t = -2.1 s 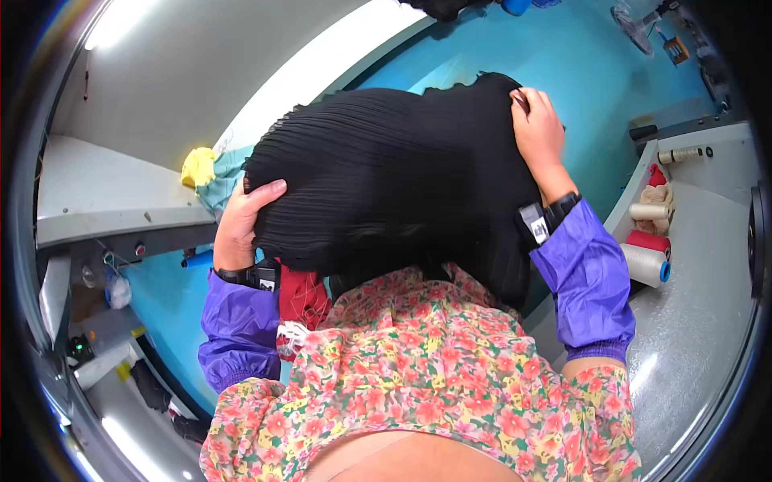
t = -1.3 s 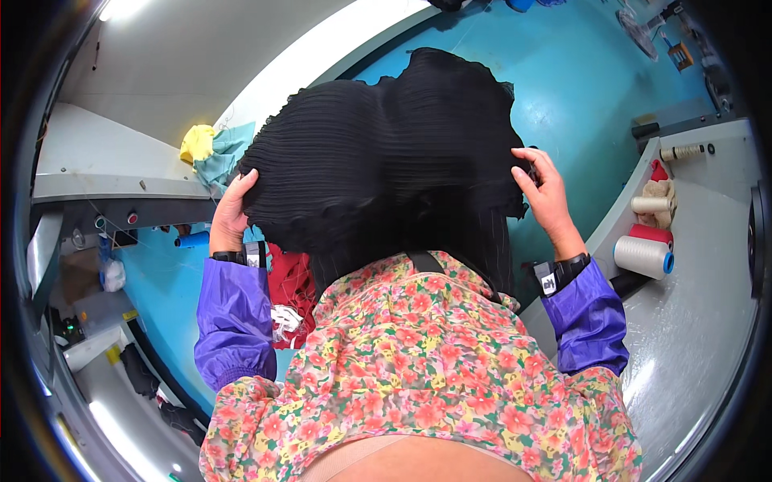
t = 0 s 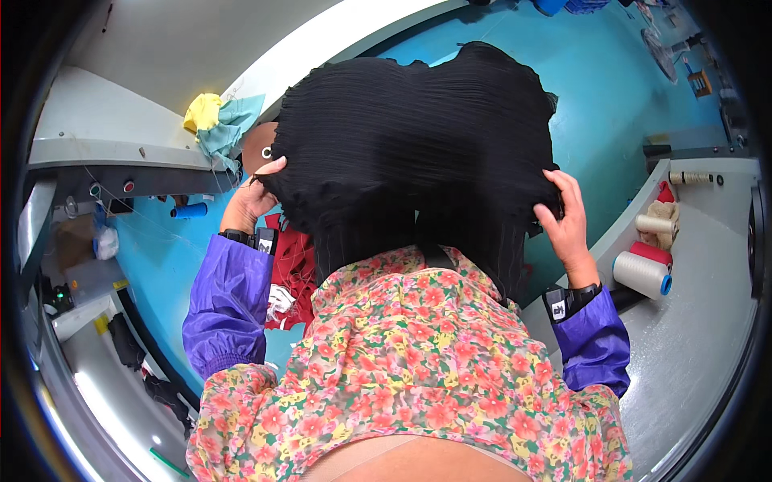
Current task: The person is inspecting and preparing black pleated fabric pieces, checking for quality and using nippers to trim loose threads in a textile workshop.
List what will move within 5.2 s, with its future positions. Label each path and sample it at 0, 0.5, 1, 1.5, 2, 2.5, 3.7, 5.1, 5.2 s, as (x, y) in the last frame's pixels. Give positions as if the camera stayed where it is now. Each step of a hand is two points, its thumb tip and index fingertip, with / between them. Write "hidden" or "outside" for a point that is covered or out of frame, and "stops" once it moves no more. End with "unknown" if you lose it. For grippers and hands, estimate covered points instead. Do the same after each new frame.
stack of black pleated fabric pieces: (408, 139) (377, 147) (409, 148) (403, 135) (405, 138) (404, 142) (374, 162) (367, 145) (370, 146)
small black thread nippers: hidden hidden hidden (494, 176) (478, 181) (485, 177) (466, 182) (468, 206) (464, 215)
left hand: (286, 167)/(295, 157) (232, 190)/(234, 155) (263, 188)/(259, 160) (394, 200)/(408, 173) (404, 167)/(393, 169) (404, 176)/(394, 173) (292, 258)/(290, 241) (394, 206)/(401, 186) (351, 202)/(362, 168)
right hand: (536, 208)/(548, 176) (544, 220)/(545, 193) (521, 211)/(528, 180) (479, 177)/(477, 167) (466, 195)/(466, 172) (468, 179)/(466, 167) (458, 188)/(446, 174) (456, 217)/(443, 197) (459, 223)/(438, 205)

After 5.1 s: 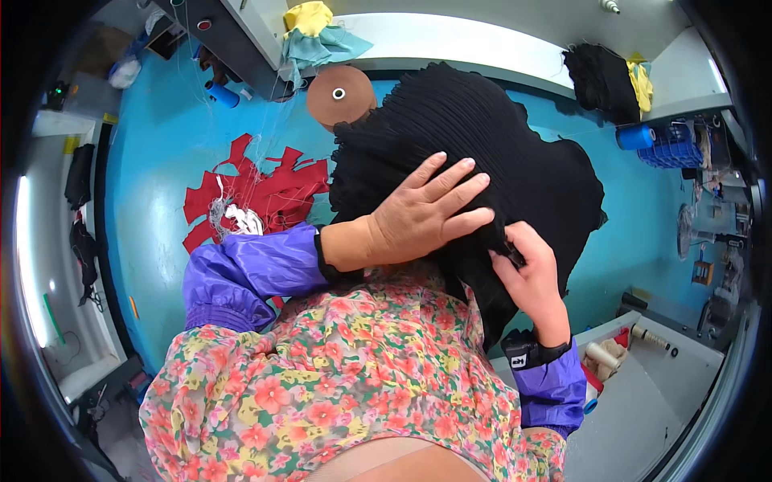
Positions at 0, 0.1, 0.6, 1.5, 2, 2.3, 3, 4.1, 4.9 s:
stack of black pleated fabric pieces: (470, 154) (472, 157) (473, 166) (485, 170) (482, 181) (478, 191) (506, 195) (513, 178) (500, 174)
small black thread nippers: (513, 254) (505, 259) hidden hidden (557, 307) (550, 293) hidden (565, 285) hidden
left hand: (454, 216)/(480, 206) (418, 187)/(458, 169) (332, 204)/(347, 188) (373, 174)/(396, 150) (331, 205)/(352, 183) (303, 195)/(319, 173) (442, 199)/(479, 181) (514, 271)/(540, 268) (486, 189)/(512, 153)
right hand: (496, 257)/(499, 235) (495, 263)/(492, 239) (486, 272)/(470, 246) (532, 278)/(552, 243) (540, 287)/(565, 269) (533, 282)/(559, 261) (532, 270)/(554, 254) (559, 273)/(560, 272) (581, 247)/(576, 246)

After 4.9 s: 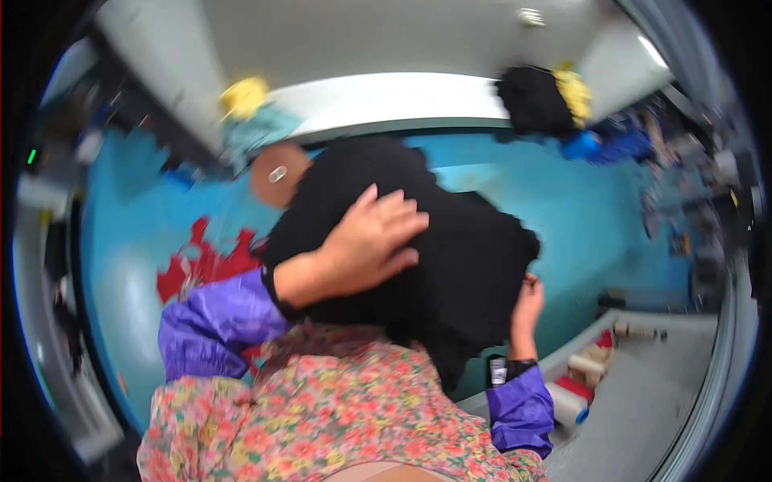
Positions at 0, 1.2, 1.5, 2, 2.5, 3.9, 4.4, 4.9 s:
stack of black pleated fabric pieces: (416, 241) (367, 227) (376, 243) (376, 244) (382, 259) (348, 265) (350, 266) (366, 259)
small black thread nippers: hidden (342, 227) (338, 228) (322, 259) (339, 230) (370, 204) (375, 203) (315, 241)
left hand: (407, 258)/(424, 219) (282, 230)/(300, 215) (263, 235)/(285, 229) (249, 242)/(268, 234) (280, 275)/(273, 262) (272, 254)/(270, 254) (292, 254)/(300, 238) (271, 239)/(269, 220)
right hand: (527, 275)/(523, 274) (325, 239)/(316, 230) (321, 237)/(310, 235) (305, 287)/(297, 257) (312, 234)/(307, 233) (336, 210)/(332, 196) (344, 203)/(342, 193) (296, 250)/(302, 228)

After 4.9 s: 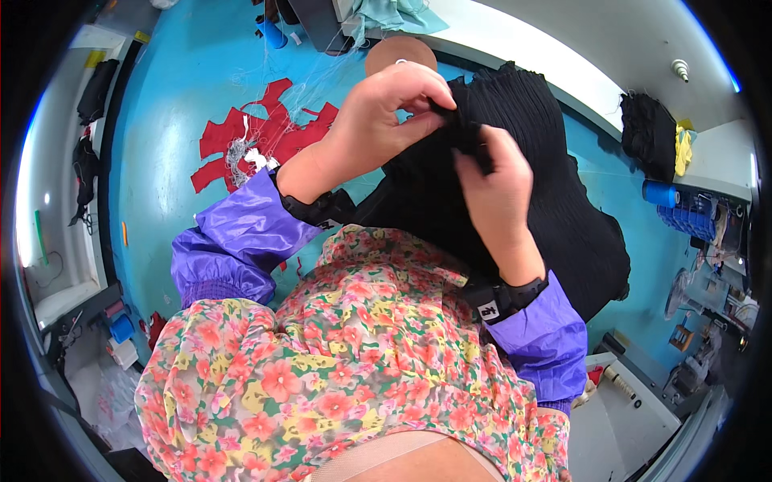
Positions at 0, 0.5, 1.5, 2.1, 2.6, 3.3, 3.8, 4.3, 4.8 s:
stack of black pleated fabric pieces: (531, 199) (488, 195) (497, 199) (525, 202) (492, 197) (480, 199) (480, 198) (484, 200) (521, 203)
small black thread nippers: (480, 151) (520, 137) (549, 132) (472, 141) (534, 123) (502, 124) (514, 117) (514, 120) (463, 129)
left hand: (427, 123)/(447, 102) (394, 157)/(409, 146) (404, 167)/(412, 155) (429, 134)/(444, 122) (398, 167)/(408, 157) (397, 147)/(406, 140) (410, 164)/(416, 145) (386, 173)/(395, 164) (431, 121)/(444, 114)
right hand: (453, 149)/(471, 131) (485, 126)/(482, 122) (511, 121)/(509, 118) (436, 144)/(451, 127) (500, 117)/(498, 105) (470, 118)/(468, 110) (474, 118)/(475, 110) (479, 120)/(477, 109) (429, 139)/(439, 120)

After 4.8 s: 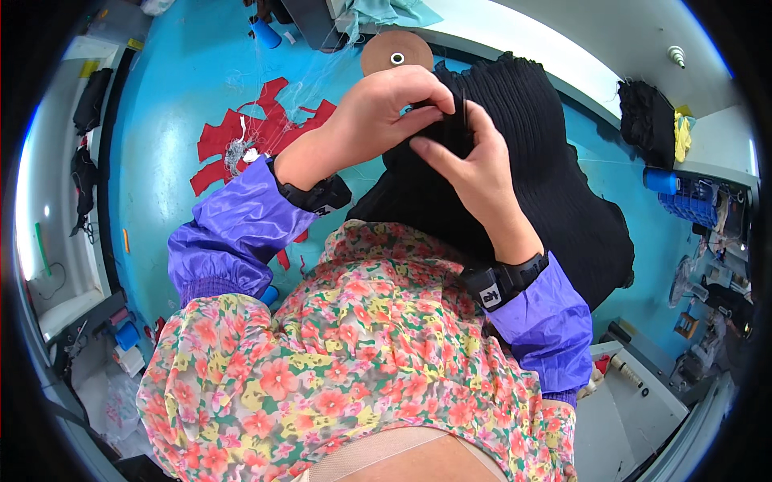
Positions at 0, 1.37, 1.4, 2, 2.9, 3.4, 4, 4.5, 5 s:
stack of black pleated fabric pieces: (525, 193) (535, 196) (538, 195) (535, 198) (488, 188) (534, 196) (495, 189) (534, 194) (496, 185)
small black thread nippers: (463, 120) (494, 113) (504, 108) (486, 113) (507, 105) (479, 118) (528, 103) (486, 118) (537, 106)
left hand: (432, 113)/(444, 106) (421, 131)/(428, 105) (413, 135)/(418, 106) (403, 144)/(410, 133) (384, 154)/(404, 140) (452, 114)/(470, 103) (402, 153)/(419, 145) (454, 103)/(473, 95) (415, 150)/(425, 140)
right hand: (430, 131)/(439, 112) (455, 120)/(462, 104) (464, 114)/(468, 101) (458, 113)/(454, 107) (476, 108)/(476, 96) (439, 131)/(457, 101) (489, 110)/(497, 87) (450, 130)/(476, 97) (497, 112)/(509, 91)

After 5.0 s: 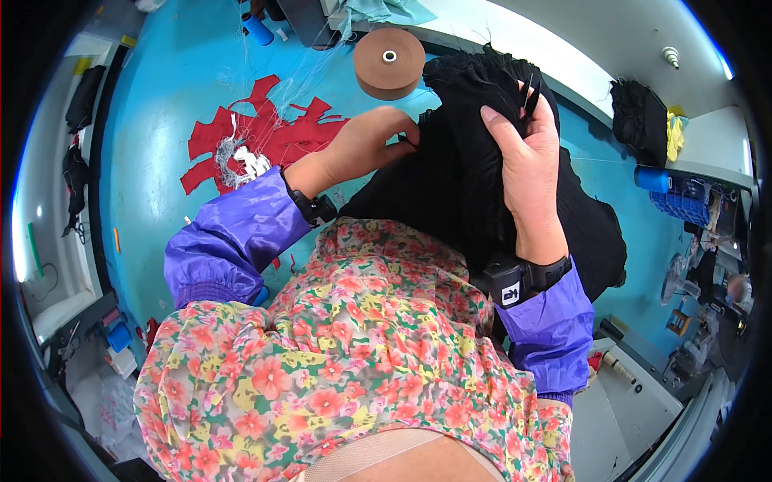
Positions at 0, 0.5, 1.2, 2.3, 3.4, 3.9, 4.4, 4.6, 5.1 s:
stack of black pleated fabric pieces: (489, 181) (527, 193) (489, 182) (485, 181) (533, 193) (569, 178) (534, 165) (487, 144) (480, 187)
small black thread nippers: (530, 101) (477, 114) (534, 101) (523, 102) hidden (464, 116) (550, 143) (568, 188) (582, 240)
left hand: (406, 146)/(416, 136) (442, 98)/(457, 98) (403, 147)/(411, 141) (403, 128)/(412, 121) (478, 118)/(488, 119) (482, 34)/(495, 29) (413, 32)/(424, 25) outside (330, 123)/(342, 117)
right hand: (490, 107)/(502, 87) (427, 133)/(465, 87) (495, 108)/(506, 86) (483, 114)/(502, 85) (404, 187)/(395, 144) (440, 153)/(468, 91) (541, 163)/(522, 142) (605, 206)/(604, 192) (577, 234)/(591, 227)

